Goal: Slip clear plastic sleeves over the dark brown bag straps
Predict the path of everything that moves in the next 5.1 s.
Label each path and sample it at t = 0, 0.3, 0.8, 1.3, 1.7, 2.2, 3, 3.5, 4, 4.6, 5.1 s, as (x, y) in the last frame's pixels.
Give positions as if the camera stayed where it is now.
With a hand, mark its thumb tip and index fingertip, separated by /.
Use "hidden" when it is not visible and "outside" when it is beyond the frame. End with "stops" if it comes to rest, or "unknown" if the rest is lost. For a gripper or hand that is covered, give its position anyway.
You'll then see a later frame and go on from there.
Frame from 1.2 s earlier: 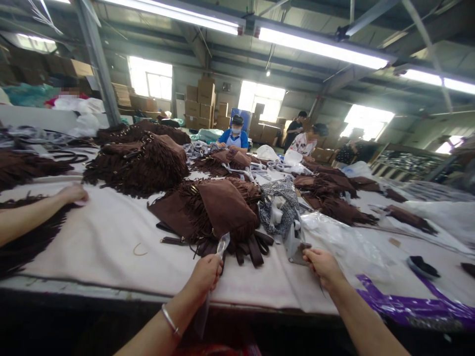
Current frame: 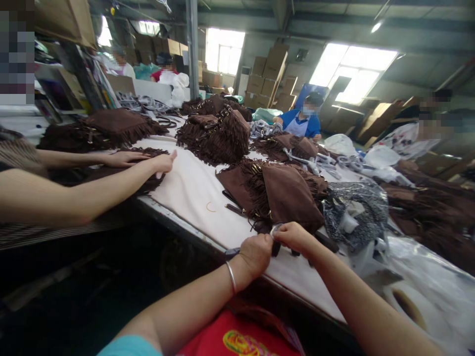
clear plastic sleeve: (260, 244) (260, 243) (265, 242) (275, 244) (262, 264) (275, 273) (297, 277) (298, 277) (292, 278) (290, 275) (279, 247)
left hand: (266, 244)/(269, 244) (267, 243)/(269, 242) (271, 240)/(268, 244) (275, 243)/(275, 252) (273, 246)/(275, 251) (284, 260)/(285, 266) (280, 249)/(279, 252) (279, 248)/(277, 249) (278, 251)/(277, 256) (275, 247)/(277, 254) (277, 253)/(278, 257)
right hand: (274, 235)/(280, 243) (275, 237)/(279, 242) (276, 242)/(278, 250) (278, 248)/(277, 245) (273, 247)/(274, 247) (277, 247)/(276, 253) (280, 249)/(281, 247) (281, 250)/(281, 248) (281, 250)/(284, 259) (281, 252)/(282, 259) (278, 253)/(278, 256)

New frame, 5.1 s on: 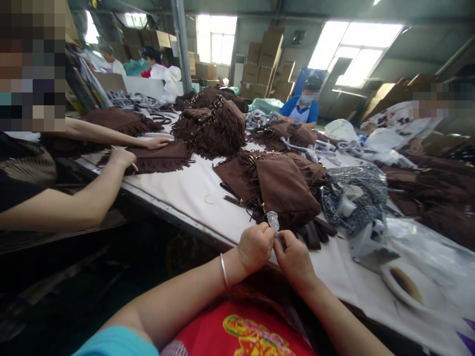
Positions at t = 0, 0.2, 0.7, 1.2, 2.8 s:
brown fringed suede bag: (284, 188) (284, 188) (284, 188) (284, 188) (313, 184)
clear plastic sleeve: (275, 233) (273, 235) (276, 266) (276, 263) hidden
left hand: (273, 238)/(274, 243) (271, 245)/(275, 244) (270, 234)/(273, 243) (284, 235)/(286, 239) (286, 179)/(279, 176)
right hand: (274, 239)/(274, 241) (272, 247)/(270, 244) (277, 248)/(274, 244) (284, 274)/(281, 277) (305, 220)/(299, 210)

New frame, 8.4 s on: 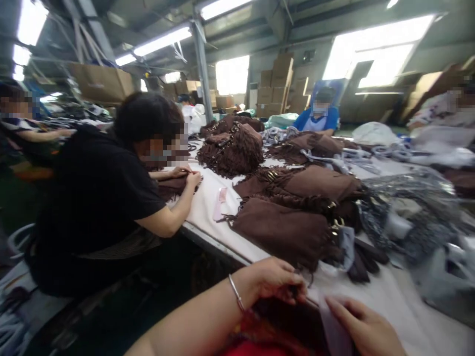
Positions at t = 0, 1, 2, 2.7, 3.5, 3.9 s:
clear plastic sleeve: hidden (328, 329) (314, 312) (300, 289) (300, 280) (295, 276)
left hand: (310, 284)/(305, 289) (322, 271)/(309, 278) (307, 267)/(300, 282) (296, 262)/(298, 268) (309, 263)/(304, 277) (300, 271)/(297, 284)

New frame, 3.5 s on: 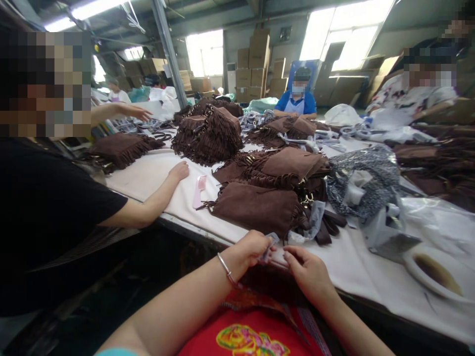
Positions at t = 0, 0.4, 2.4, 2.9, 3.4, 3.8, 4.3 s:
clear plastic sleeve: (272, 251) (267, 248) (267, 248) (266, 247) (263, 253) (260, 254) (260, 254)
left hand: (280, 235)/(276, 248) (272, 243)/(269, 255) (272, 246)/(266, 256) (272, 244)/(266, 255) (264, 252)/(265, 264) (260, 259)/(264, 264) (258, 261)/(261, 264)
right hand: (286, 252)/(282, 250) (274, 253)/(267, 245) (414, 222)/(413, 228) (407, 237)/(403, 246) (334, 260)/(344, 276) (261, 251)/(270, 265) (260, 249)/(270, 264)

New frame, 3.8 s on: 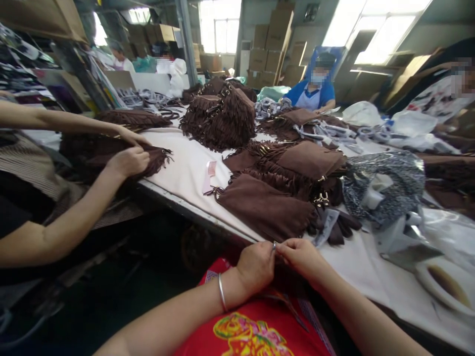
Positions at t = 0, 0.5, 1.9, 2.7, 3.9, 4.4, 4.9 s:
brown fringed suede bag: (267, 206) (267, 206) (267, 206) (267, 206) (338, 102) (316, 110) (316, 110)
clear plastic sleeve: (274, 247) (272, 247) (273, 255) (274, 258) hidden hidden hidden
left hand: (275, 252)/(276, 257) (271, 253)/(273, 256) (276, 254)/(274, 268) (276, 244)/(276, 257) (366, 95)/(361, 96) (314, 186)/(312, 178) (312, 169)/(312, 169)
right hand: (276, 244)/(284, 259) (274, 242)/(283, 258) (275, 250)/(278, 263) (287, 247)/(279, 243) unknown

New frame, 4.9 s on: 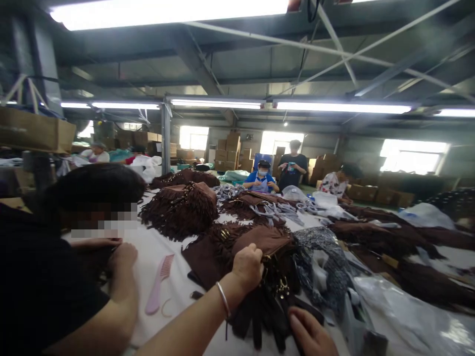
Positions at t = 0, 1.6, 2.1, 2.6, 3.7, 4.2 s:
brown fringed suede bag: (261, 245) (268, 297) (268, 250) (258, 251) stops
left hand: (261, 263)/(261, 262) (270, 286)/(260, 267) (271, 223)/(268, 222) unknown

